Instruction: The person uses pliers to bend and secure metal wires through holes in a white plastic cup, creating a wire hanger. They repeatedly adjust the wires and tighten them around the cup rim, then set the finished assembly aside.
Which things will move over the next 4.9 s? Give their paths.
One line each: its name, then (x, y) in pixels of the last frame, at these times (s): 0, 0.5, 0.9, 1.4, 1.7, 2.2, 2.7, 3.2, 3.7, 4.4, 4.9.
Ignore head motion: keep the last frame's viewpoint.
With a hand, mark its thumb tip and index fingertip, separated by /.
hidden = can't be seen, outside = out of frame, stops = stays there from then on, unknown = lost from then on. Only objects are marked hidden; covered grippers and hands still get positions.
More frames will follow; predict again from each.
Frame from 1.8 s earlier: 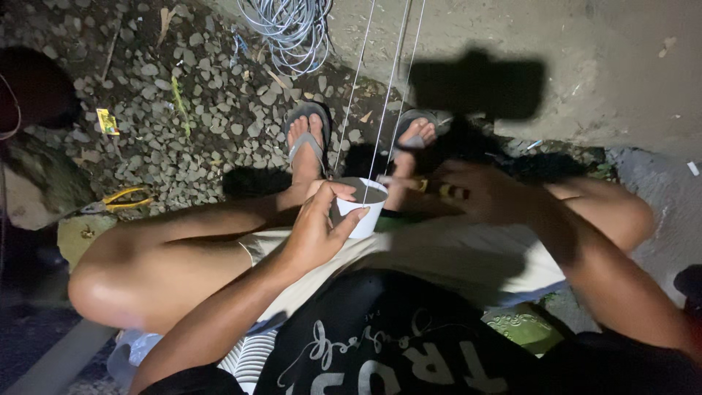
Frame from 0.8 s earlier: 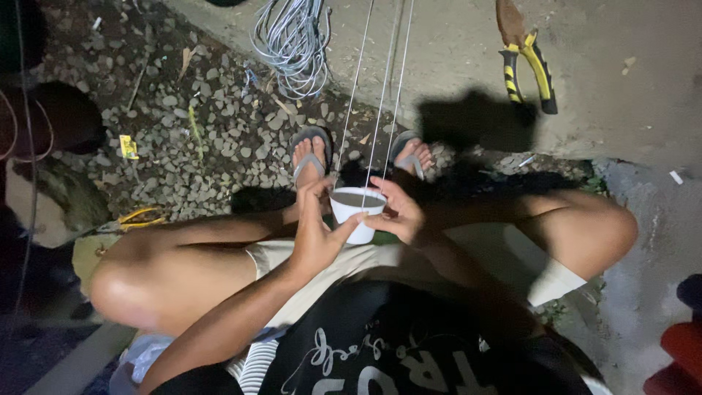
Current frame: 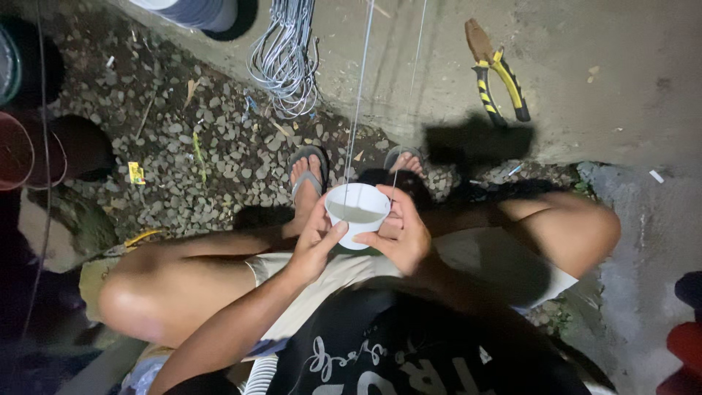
white plastic cup with hanger wires: (356, 214) (366, 183) (357, 182) (362, 185) (357, 193) (368, 189) (378, 203) (368, 200) (370, 200) (375, 202) (384, 202)
rusty pliers with yellow and black handles: (490, 65) (490, 65) (490, 65) (490, 65) (478, 61) (476, 58) (507, 105) (447, 158) (446, 164) (455, 170) (459, 168)
left hand: (346, 224)/(342, 190) (321, 203)/(348, 155) (352, 221)/(359, 162) (353, 223)/(360, 143) (356, 237)/(357, 153) (364, 238)/(362, 142) (374, 263)/(379, 160) (367, 250)/(366, 155) (369, 246)/(369, 156) (373, 245)/(377, 158) (381, 249)/(383, 161)
right hand: (358, 242)/(378, 191) (354, 230)/(403, 178) (353, 231)/(386, 184) (399, 219)/(426, 155) (462, 87)/(511, 48) (470, 81)/(501, 49) (500, 137)/(504, 125) (493, 164)/(480, 133) (499, 168)/(489, 126) (524, 179)/(521, 134) (507, 173)/(512, 150)

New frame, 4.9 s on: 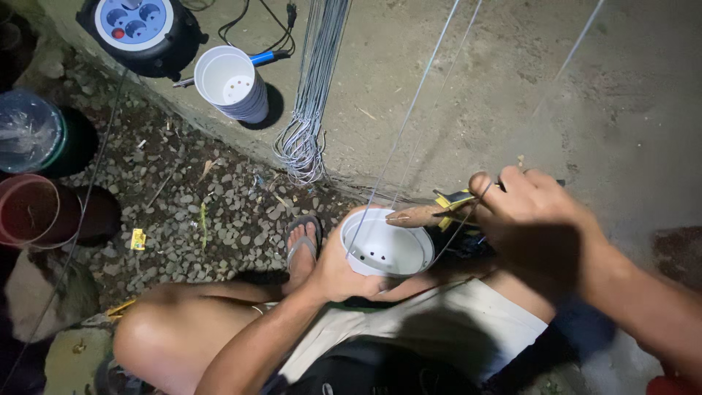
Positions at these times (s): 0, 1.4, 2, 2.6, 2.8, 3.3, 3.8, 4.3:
rusty pliers with yellow and black handles: (444, 211) (456, 192) (452, 197) (444, 199) (442, 202) (443, 204) stops
left hand: (384, 282)/(385, 213) (383, 280)/(384, 206) (384, 284)/(387, 209) (384, 273)/(376, 199) (387, 268)/(381, 203) (388, 270)/(383, 209) (388, 274)/(381, 212) (388, 275)/(382, 216)
right hand: (477, 217)/(479, 201) (485, 206)/(467, 189) (484, 213)/(468, 175) (472, 218)/(470, 184) (467, 221)/(468, 195) (471, 240)/(461, 191) (472, 233)/(458, 196) (472, 234)/(461, 203)

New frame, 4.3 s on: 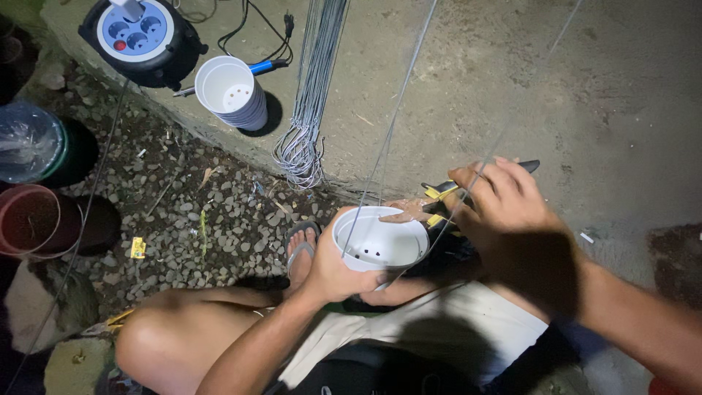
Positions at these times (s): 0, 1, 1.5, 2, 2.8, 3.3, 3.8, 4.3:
right hand: (464, 231)/(452, 200) (463, 238)/(449, 195) (474, 238)/(450, 199) (466, 233)/(445, 196) (460, 226)/(445, 198) (464, 244)/(450, 200) (475, 247)/(452, 202) (469, 234)/(451, 200)

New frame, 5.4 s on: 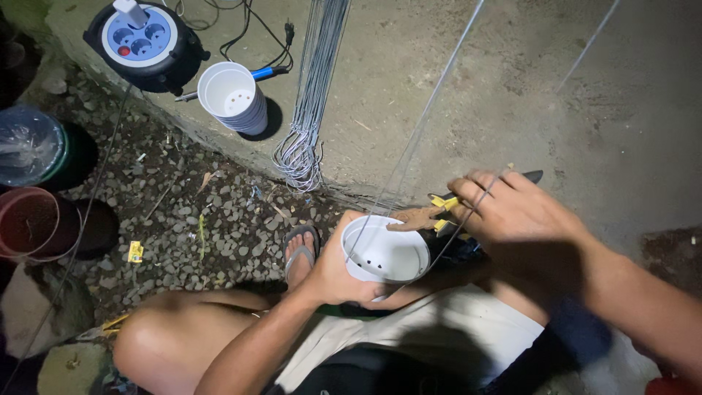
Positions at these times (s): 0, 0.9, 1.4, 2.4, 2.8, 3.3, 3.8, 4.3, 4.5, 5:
right hand: (474, 236)/(445, 205) (482, 249)/(462, 214) (478, 249)/(460, 221) (487, 226)/(457, 207) (481, 230)/(451, 205) (474, 229)/(446, 202) (474, 226)/(447, 202) (481, 234)/(463, 211) (479, 232)/(465, 214) (480, 233)/(467, 218)

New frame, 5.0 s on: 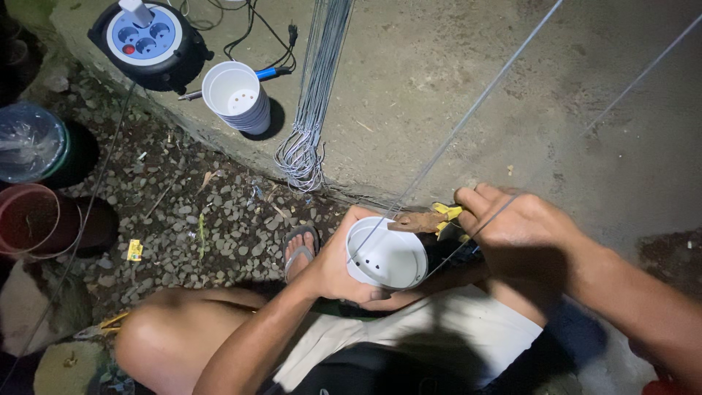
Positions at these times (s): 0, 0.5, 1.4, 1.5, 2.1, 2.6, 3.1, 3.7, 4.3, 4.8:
white plastic cup with hanger wires: (386, 253) (389, 255) (376, 235) (378, 232) (380, 230) (383, 212) (374, 201) (365, 202) (358, 213) (370, 231)
rusty pliers with yellow and black handles: (442, 218) (444, 222) (425, 185) (425, 183) (425, 179) (434, 166) (434, 173) (437, 204) (451, 190) (442, 181)
left hand: (381, 293)/(382, 222) (387, 291)/(382, 224) (370, 279)/(373, 203) (372, 276)/(376, 199) (383, 272)/(378, 208) (388, 254)/(350, 176) (401, 254)/(328, 168) (392, 237)/(328, 162) (379, 256)/(358, 195) (382, 280)/(367, 201)
right hand: (482, 235)/(469, 219) (478, 236)/(474, 224) (416, 221)/(402, 212) (412, 215)/(397, 208) (408, 210)/(396, 208) (415, 193)/(407, 188) (412, 192)/(411, 187) (400, 226)/(407, 211) (438, 207)/(435, 203) (469, 190)/(460, 171)

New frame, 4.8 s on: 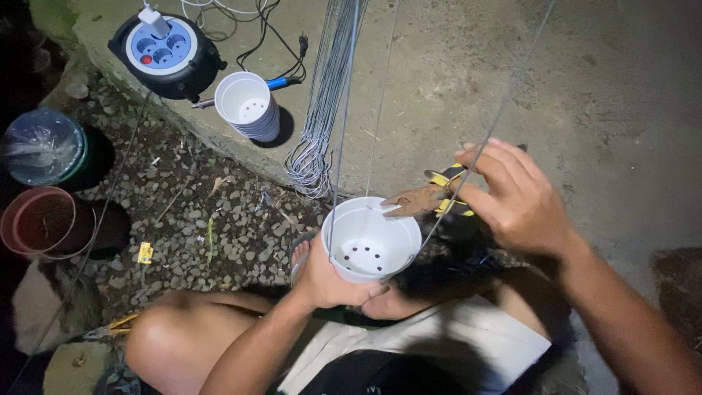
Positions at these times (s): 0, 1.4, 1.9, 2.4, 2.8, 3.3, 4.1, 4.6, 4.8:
white plastic cup with hanger wires: (371, 239) (381, 240) (377, 239) (381, 244) (382, 244) stops
right hand: (468, 203)/(460, 184) (459, 208)/(468, 190) (480, 205)/(469, 189) (479, 202)/(463, 176) (468, 213)/(461, 174) (465, 221)/(457, 187) (471, 222)/(458, 189) stops

